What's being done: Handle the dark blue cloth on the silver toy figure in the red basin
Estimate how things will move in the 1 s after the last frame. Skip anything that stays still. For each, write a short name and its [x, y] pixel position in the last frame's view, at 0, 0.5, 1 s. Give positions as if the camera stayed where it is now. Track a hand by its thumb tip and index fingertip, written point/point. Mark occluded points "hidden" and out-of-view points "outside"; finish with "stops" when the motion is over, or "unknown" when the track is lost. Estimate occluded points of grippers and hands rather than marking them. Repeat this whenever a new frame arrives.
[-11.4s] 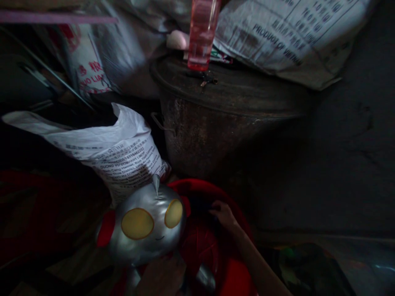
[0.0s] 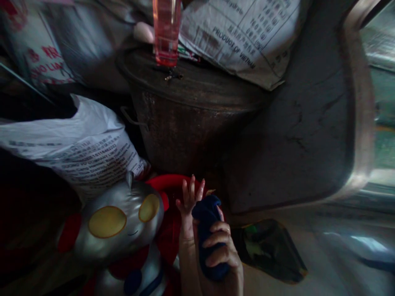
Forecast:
dark blue cloth: hidden [216, 249] [210, 242]

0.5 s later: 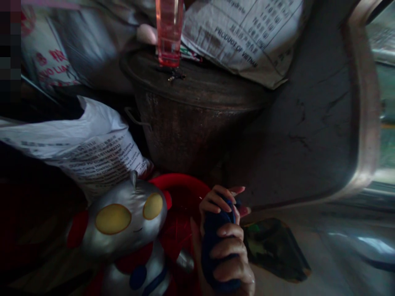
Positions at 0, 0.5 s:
dark blue cloth: [218, 245] [212, 239]
right hand: [236, 199]/[231, 189] [204, 195]/[194, 182]

